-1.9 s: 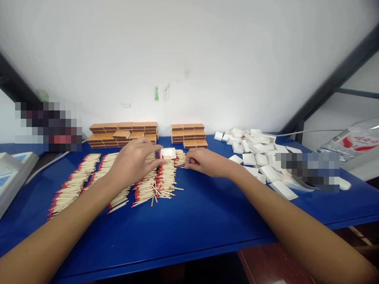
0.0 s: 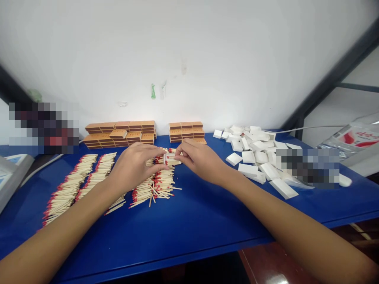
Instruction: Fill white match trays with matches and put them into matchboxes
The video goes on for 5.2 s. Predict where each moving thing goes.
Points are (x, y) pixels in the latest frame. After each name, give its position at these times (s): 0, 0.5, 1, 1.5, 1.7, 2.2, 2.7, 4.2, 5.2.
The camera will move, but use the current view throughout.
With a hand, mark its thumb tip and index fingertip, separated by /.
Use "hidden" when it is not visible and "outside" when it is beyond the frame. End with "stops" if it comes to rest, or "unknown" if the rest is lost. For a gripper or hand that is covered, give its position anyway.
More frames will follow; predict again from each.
white match tray: (172, 159) (171, 160) (165, 152) stops
red-tipped matchstick: hidden hidden hidden hidden hidden (178, 166) (178, 157) hidden hidden
left hand: (171, 166)/(167, 154) (171, 168)/(168, 154) (164, 158)/(159, 148) stops
right hand: (178, 156)/(178, 158) (176, 159)/(178, 161) (184, 162)/(183, 163) (182, 164)/(182, 165) (182, 163)/(181, 165) (182, 164)/(186, 166) (183, 157)/(185, 160) (183, 163)/(185, 166) (187, 162)/(188, 165)

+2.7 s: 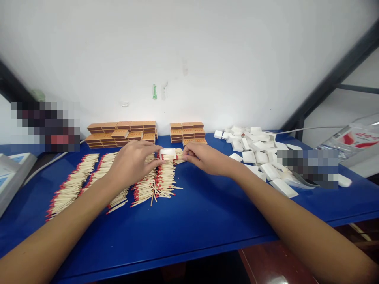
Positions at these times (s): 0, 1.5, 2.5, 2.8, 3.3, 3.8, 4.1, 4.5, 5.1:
red-tipped matchstick: hidden hidden (181, 164) (175, 156) hidden hidden hidden hidden hidden
right hand: (184, 157)/(186, 160) (184, 163)/(186, 165) (188, 162)/(189, 165) (182, 155)/(183, 157) (181, 156)/(181, 158) (184, 164)/(180, 166) (183, 164)/(178, 165) stops

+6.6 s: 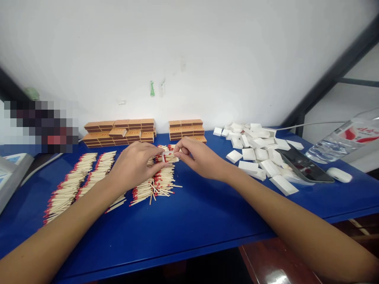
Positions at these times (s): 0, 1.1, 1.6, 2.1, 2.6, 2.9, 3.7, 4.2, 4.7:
left hand: (169, 164)/(165, 152) (164, 158)/(161, 148) stops
right hand: (178, 153)/(178, 156) (182, 160)/(180, 161) (182, 160)/(176, 160) (185, 156)/(187, 158) (186, 158)/(185, 158) (186, 157)/(186, 158) (189, 162)/(191, 163) (184, 160)/(184, 162) (186, 157)/(187, 160)

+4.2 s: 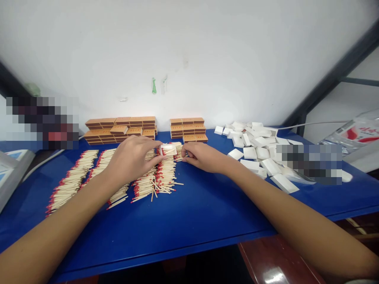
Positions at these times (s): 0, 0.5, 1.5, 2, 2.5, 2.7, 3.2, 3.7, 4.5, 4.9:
white match tray: (169, 150) (168, 150) (170, 151) (168, 150) (168, 149) (168, 150) (169, 150) (168, 150) (175, 157) (174, 155)
red-tipped matchstick: hidden hidden hidden hidden (183, 159) (183, 160) (182, 161) (180, 162) (175, 154) hidden
left hand: (166, 157)/(162, 146) (166, 157)/(162, 146) (168, 159)/(164, 148) (167, 157)/(161, 146) (166, 156)/(161, 147) (166, 156)/(161, 146) (167, 157)/(162, 146) (166, 158)/(161, 146) (173, 163)/(169, 154) (173, 163)/(168, 151)
right hand: (185, 158)/(185, 160) (187, 155)/(188, 158) (185, 148)/(185, 150) (185, 158)/(186, 160) (189, 157)/(190, 158) (190, 157)/(192, 159) (189, 156)/(190, 160) (187, 159)/(189, 162) (181, 153)/(181, 155) (182, 153)/(180, 155)

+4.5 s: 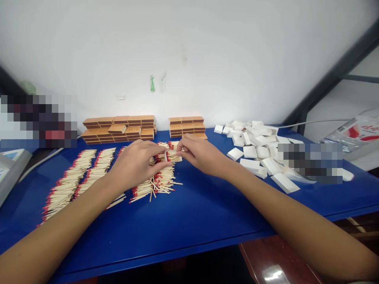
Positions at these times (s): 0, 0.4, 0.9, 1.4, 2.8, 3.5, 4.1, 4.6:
white match tray: (174, 156) (173, 155) (172, 154) (169, 150) stops
left hand: (172, 163)/(168, 153) (172, 162)/(167, 151) (172, 163)/(167, 151) (165, 157)/(162, 146) (168, 160)/(162, 150) stops
right hand: (180, 152)/(180, 154) (181, 152)/(179, 154) (177, 155)/(180, 159) (186, 158)/(186, 159) (184, 154)/(186, 156) (184, 158)/(188, 161) (189, 165)/(195, 164) (188, 156)/(191, 158)

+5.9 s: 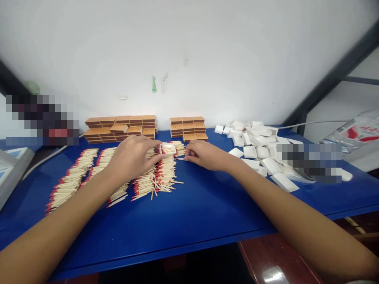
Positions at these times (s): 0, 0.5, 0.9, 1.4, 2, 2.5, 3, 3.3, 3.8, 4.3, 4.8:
white match tray: (168, 148) (168, 149) (168, 149) (171, 152) (169, 149) (169, 148) (170, 152) (175, 156) (171, 152) (169, 149) (169, 149)
red-tipped matchstick: (181, 159) (184, 159) (181, 160) (175, 154) hidden hidden hidden hidden hidden hidden hidden
left hand: (168, 156)/(161, 145) (167, 156)/(162, 145) (167, 156)/(161, 146) (169, 160)/(164, 149) (167, 157)/(162, 145) (169, 156)/(161, 145) (169, 159)/(164, 149) (173, 163)/(169, 153) (170, 159)/(165, 148) (169, 156)/(162, 146) (169, 157)/(162, 146)
right hand: (186, 158)/(190, 159) (190, 160)/(193, 162) (187, 159)/(189, 160) (182, 152)/(185, 154) (185, 148)/(185, 147) (186, 155)/(188, 157) (185, 148)/(186, 151) (181, 151)/(182, 154) (185, 148)/(185, 151) (187, 155)/(186, 156) (188, 156)/(186, 159)

